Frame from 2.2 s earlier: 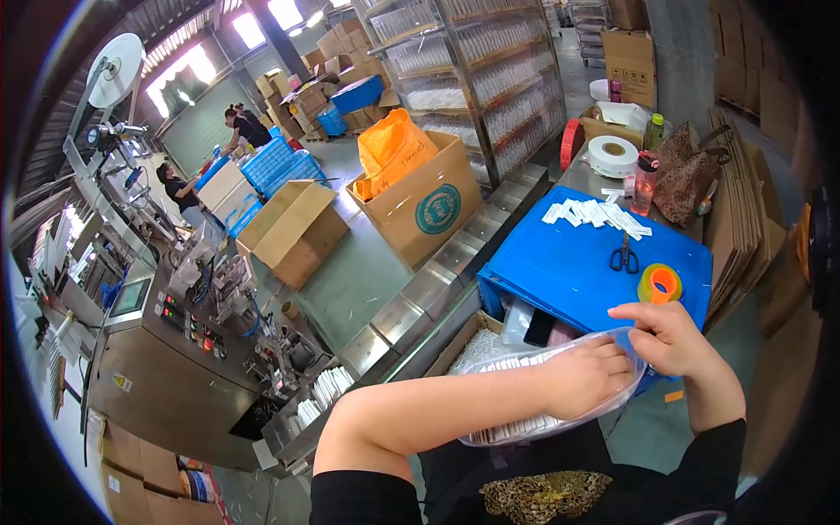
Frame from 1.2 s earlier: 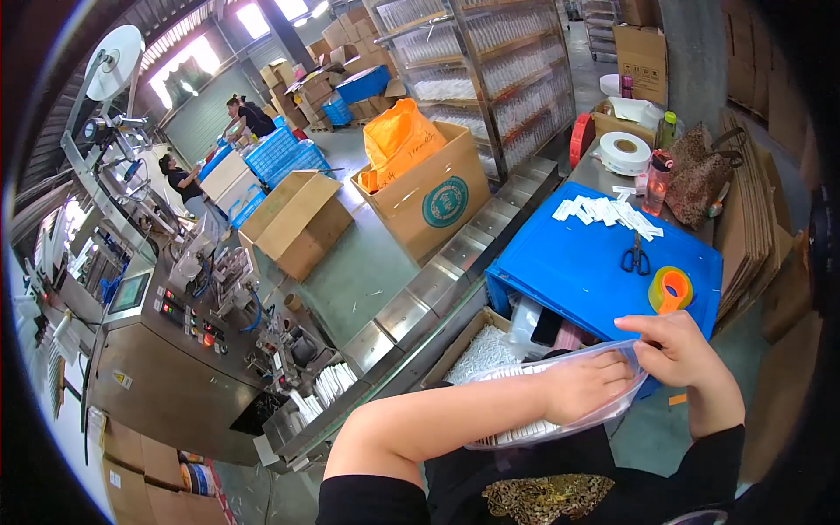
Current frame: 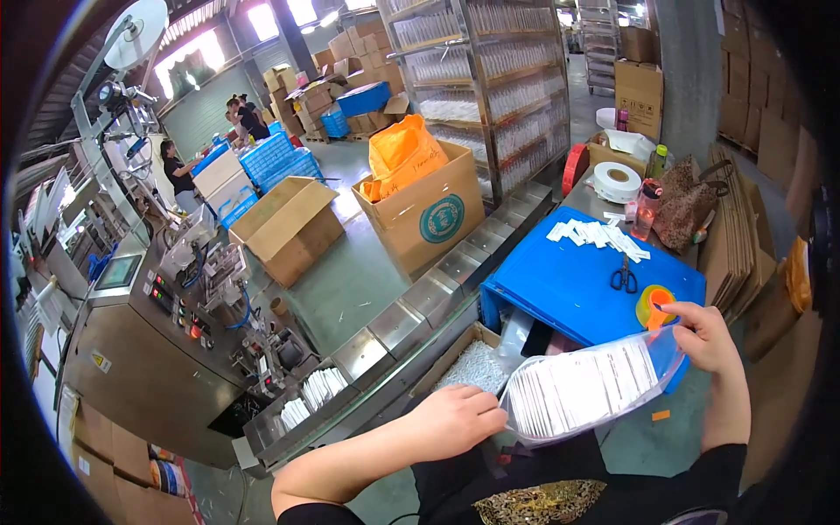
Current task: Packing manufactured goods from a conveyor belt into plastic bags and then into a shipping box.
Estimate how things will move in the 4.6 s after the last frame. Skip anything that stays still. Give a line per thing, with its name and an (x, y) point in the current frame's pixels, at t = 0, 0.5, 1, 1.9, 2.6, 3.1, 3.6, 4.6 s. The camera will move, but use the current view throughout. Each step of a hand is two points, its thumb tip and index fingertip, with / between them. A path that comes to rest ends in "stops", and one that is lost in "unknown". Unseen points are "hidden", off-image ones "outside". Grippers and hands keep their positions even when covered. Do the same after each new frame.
clear zip bag filled with white packets: (587, 388) (605, 393) (592, 410) (590, 402) (588, 392) (591, 398) stops
left hand: (498, 430)/(503, 417) (546, 417)/(539, 405) (539, 428)/(532, 419) (540, 418)/(533, 409) (545, 394)/(539, 386) (552, 389)/(545, 381) (558, 396)/(551, 389) (534, 411)/(534, 405)
right hand: (681, 328)/(667, 307) (681, 353)/(676, 337) (567, 423)/(549, 420) (575, 428)/(547, 425) (563, 419)/(546, 413) (574, 395)/(569, 378) (582, 398)/(587, 388) (590, 395)/(596, 385)

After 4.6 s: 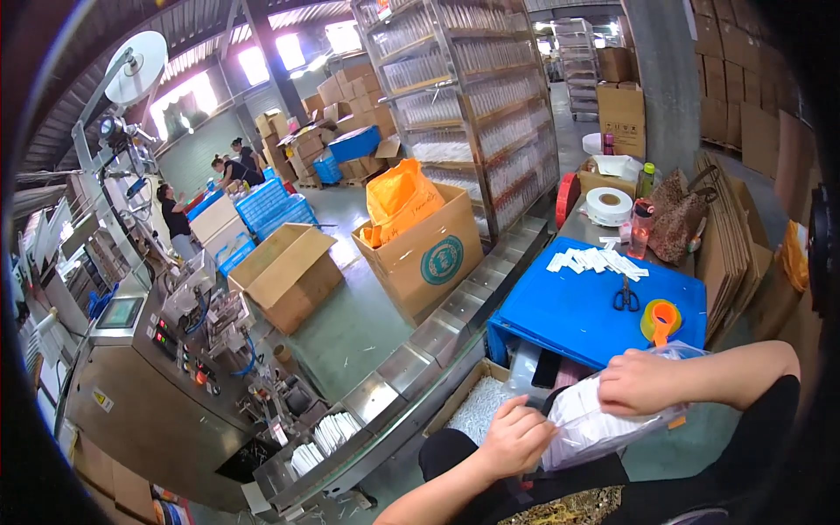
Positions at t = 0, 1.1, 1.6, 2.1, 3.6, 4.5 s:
clear zip bag filled with white packets: (608, 413) (610, 416) (610, 414) (606, 417) (587, 414) (600, 412)
left hand: (555, 432)/(555, 427) (574, 421)/(569, 415) (571, 422)/(567, 415) (569, 423)/(565, 418) (564, 430)/(557, 424) (572, 409)/(564, 406)
right hand: (608, 409)/(612, 399) (585, 417)/(592, 406) (585, 419)/(589, 407) (582, 420)/(586, 411) (626, 428)/(615, 411) (659, 380)/(663, 367)

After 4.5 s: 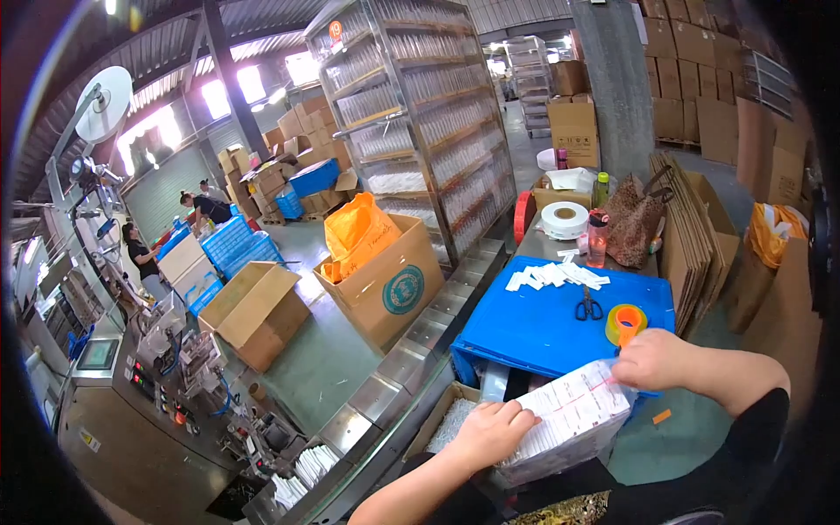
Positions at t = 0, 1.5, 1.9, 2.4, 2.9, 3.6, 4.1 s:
left hand: (535, 424)/(527, 421) (536, 425)/(534, 418) (550, 414)/(539, 410) (546, 416)/(549, 406) (554, 416)/(544, 412) (569, 407)/(561, 403) (571, 405)/(561, 401)
right hand: (622, 386)/(625, 374) (552, 420)/(555, 411) (589, 400)/(584, 393) (559, 414)/(564, 404) (606, 391)/(606, 382) (601, 397)/(599, 394) (597, 394)/(590, 387)

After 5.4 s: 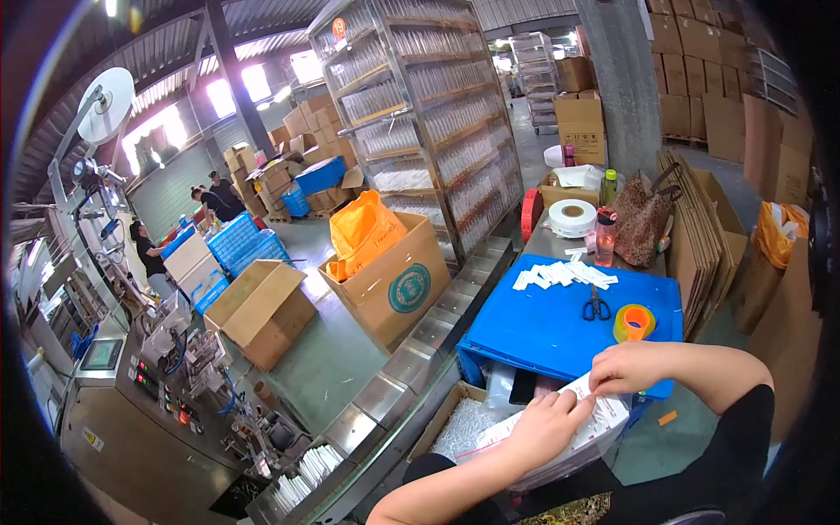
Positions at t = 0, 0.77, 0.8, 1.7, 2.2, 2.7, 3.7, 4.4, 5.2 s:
clear zip bag filled with white packets: (556, 432) (556, 430) (556, 430) (558, 433) (565, 430) (577, 425) (583, 419) (584, 417) (573, 424)
left hand: (577, 419)/(590, 398) (581, 409)/(573, 402) (581, 411)/(572, 405) (581, 420)/(573, 413) (594, 408)/(593, 398) (575, 416)/(570, 409) (505, 451)/(501, 446) (522, 446)/(515, 442) (443, 444)/(468, 428)
right hand: (601, 398)/(597, 392) (601, 394)/(606, 382) (602, 394)/(607, 381) (641, 381)/(643, 375) (633, 390)/(633, 375) (629, 388)/(633, 381) (655, 376)/(657, 360) (638, 379)/(639, 374) (667, 392)/(672, 370)

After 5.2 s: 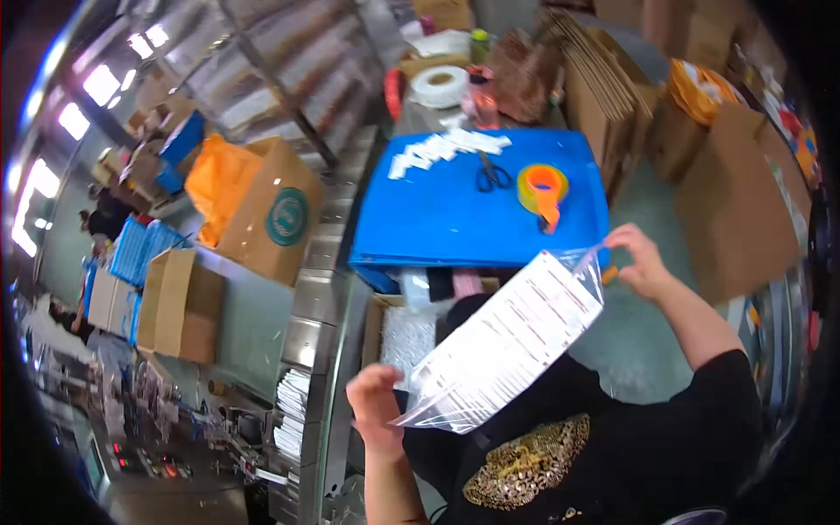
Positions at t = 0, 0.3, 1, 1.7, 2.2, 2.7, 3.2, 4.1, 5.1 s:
clear zip bag filled with white packets: (505, 341) (472, 354) (469, 367) (485, 356) (494, 348) (496, 364) (503, 354) (505, 359) (498, 355)
left hand: (362, 409)/(384, 378) (413, 323)/(440, 309) (388, 373)/(406, 355) (397, 377)/(419, 360) (410, 372)/(432, 354) (430, 367)/(423, 341) (431, 344)/(429, 328) (424, 336)/(435, 329) (410, 350)/(432, 342)
right hand: (614, 277)/(612, 247) (538, 346)/(541, 286) (468, 397)/(444, 336) (553, 285)/(531, 295) (554, 290)/(547, 276) (518, 356)/(462, 320) (510, 339)/(473, 301) (507, 341)/(468, 317) (507, 339)/(480, 309)

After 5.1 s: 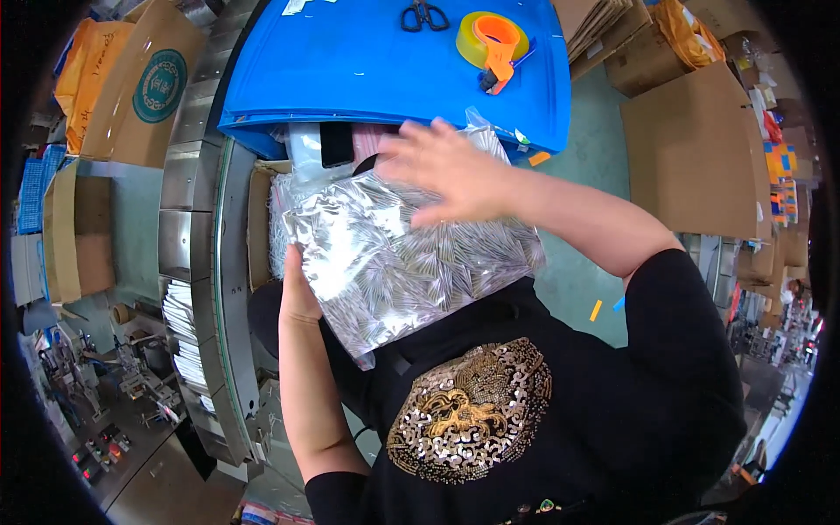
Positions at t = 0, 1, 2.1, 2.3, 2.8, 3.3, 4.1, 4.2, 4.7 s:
clear zip bag filled with white packets: (409, 249) (403, 247) (405, 248) (406, 248) (407, 245) (406, 248) (380, 238) (371, 222) (355, 186)
left hand: (290, 243)/(320, 226) (284, 297)/(318, 260) (299, 300)/(332, 263) (307, 294)/(336, 259) (325, 283)/(336, 248) (319, 284)/(337, 244) (327, 290)/(336, 243) (312, 273)/(336, 229) (297, 286)/(337, 255)
right hand: (424, 230)/(386, 186) (505, 153)/(498, 140) (513, 193)/(503, 167) (502, 198)/(492, 167) (465, 250)/(455, 175) unknown

